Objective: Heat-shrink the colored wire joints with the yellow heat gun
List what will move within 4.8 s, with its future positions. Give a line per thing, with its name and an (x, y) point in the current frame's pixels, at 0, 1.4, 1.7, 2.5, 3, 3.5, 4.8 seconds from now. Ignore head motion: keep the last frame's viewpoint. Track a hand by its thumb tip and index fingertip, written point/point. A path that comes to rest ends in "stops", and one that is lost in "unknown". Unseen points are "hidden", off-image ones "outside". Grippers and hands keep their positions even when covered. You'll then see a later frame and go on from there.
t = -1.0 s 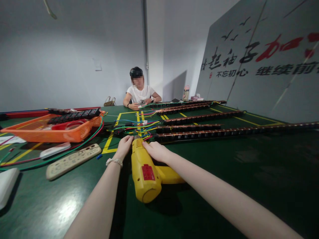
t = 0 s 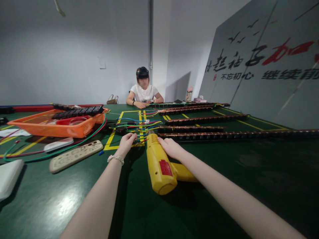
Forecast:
yellow heat gun: (160, 166) (164, 166) (164, 166) (146, 168) (163, 167) (155, 167) (162, 166)
long black and copper strip with colored wires: (232, 135) (233, 135) (233, 135) (238, 136) (235, 136) (234, 137) (232, 137)
right hand: (157, 137)/(160, 148) (163, 140)/(165, 150) (170, 153)/(172, 157) (155, 156)/(160, 159) (169, 154)/(175, 159) (162, 155)/(169, 160) (168, 154)/(175, 160)

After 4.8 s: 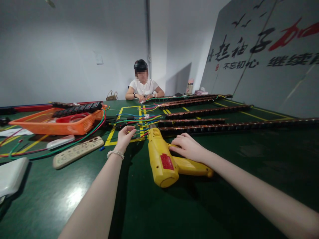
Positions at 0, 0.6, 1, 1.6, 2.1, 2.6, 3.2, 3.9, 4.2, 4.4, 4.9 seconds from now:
yellow heat gun: (162, 159) (170, 175) (168, 177) (165, 170) (166, 174) (165, 173) (167, 177) (172, 179) (171, 179) (169, 182) (176, 171)
short black and copper strip with colored wires: (191, 123) (191, 123) (194, 122) (195, 119) (222, 110) (211, 137) (208, 139) (211, 138) (206, 139) (198, 136) (189, 129)
long black and copper strip with colored wires: (233, 127) (255, 124) (263, 122) (263, 122) (263, 122) (263, 122) (250, 125) (238, 123) stops
left hand: (138, 129)/(136, 128) (140, 123)/(141, 124) (175, 121)/(173, 119) (175, 121)/(173, 116) (190, 118)/(185, 111) (192, 139)/(187, 136) (177, 132)/(171, 131) (175, 141)/(173, 137) (165, 142)/(157, 143) (155, 135)/(148, 140) (150, 132)/(147, 135)
right hand: (169, 148)/(176, 152) (178, 159)/(182, 162) (178, 168)/(181, 168) (175, 173)/(179, 169) (177, 170)/(179, 168) (175, 172)/(179, 169) (177, 170)/(180, 170) (178, 162)/(176, 167) (174, 204)/(166, 165) (173, 211)/(164, 170) (189, 209)/(170, 154)

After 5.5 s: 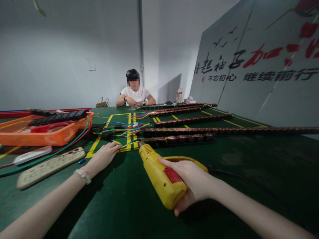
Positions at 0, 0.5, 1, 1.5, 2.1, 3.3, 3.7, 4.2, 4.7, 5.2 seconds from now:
yellow heat gun: (163, 175) (164, 182) (164, 187) (164, 188) (161, 186) (122, 186) (120, 187) (127, 187) (145, 181) (145, 181)
left hand: (118, 150)/(123, 147) (118, 153)/(124, 150) (120, 151)/(119, 151) (122, 152)/(118, 151) (118, 150)/(117, 147) (112, 145)/(114, 143) (113, 145)/(114, 145) (113, 146)/(114, 148) stops
right hand: (178, 218)/(158, 157) (178, 224)/(159, 163) (179, 235)/(158, 168) (174, 233)/(159, 168) (169, 231)/(158, 168) outside/(123, 167) (132, 237)/(116, 164) (132, 238)/(127, 162) (151, 224)/(147, 157) (153, 222)/(144, 158)

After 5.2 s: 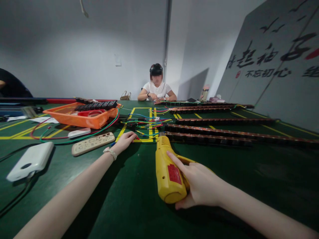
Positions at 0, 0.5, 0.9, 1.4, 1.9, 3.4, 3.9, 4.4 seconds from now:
yellow heat gun: (169, 171) (166, 171) (151, 173) (142, 173) (142, 174) (143, 176) (143, 183) (143, 173)
left hand: (137, 135)/(137, 138) (137, 135)/(138, 139) (137, 134)/(137, 137) (137, 133)/(137, 136) (140, 132)/(139, 135) (137, 132)/(140, 131) stops
right hand: (177, 209)/(169, 151) (175, 208)/(164, 152) (159, 213)/(148, 153) (152, 155)/(147, 155) (139, 141)/(144, 148) (145, 148)/(149, 160) (152, 173)/(148, 170) (155, 163)/(154, 159)

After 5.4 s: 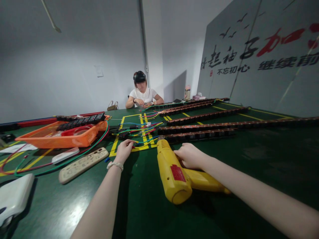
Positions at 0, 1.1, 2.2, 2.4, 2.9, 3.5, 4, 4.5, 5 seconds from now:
yellow heat gun: (173, 171) (155, 182) (162, 172) (174, 169) (177, 169) (150, 180) (145, 180) (147, 179) (172, 169)
right hand: (179, 160)/(178, 159) (159, 167)/(158, 163) (168, 160)/(168, 159) (180, 156)/(179, 157) (182, 157)/(181, 158) (156, 165)/(156, 162) (153, 166)/(152, 163) (154, 165)/(153, 163) (176, 158)/(176, 158)

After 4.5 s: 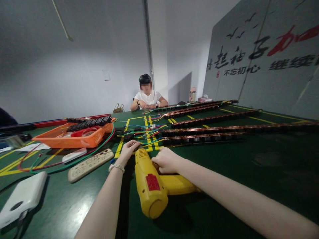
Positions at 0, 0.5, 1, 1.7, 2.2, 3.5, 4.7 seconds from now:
yellow heat gun: (151, 182) (176, 173) (175, 177) (145, 181) (146, 181) (156, 183) (181, 172)
right hand: (158, 168)/(157, 165) (180, 162)/(180, 162) (180, 163)/(179, 163) (154, 168)/(153, 164) (155, 168)/(154, 165) (163, 169)/(162, 164) (190, 160)/(187, 160)

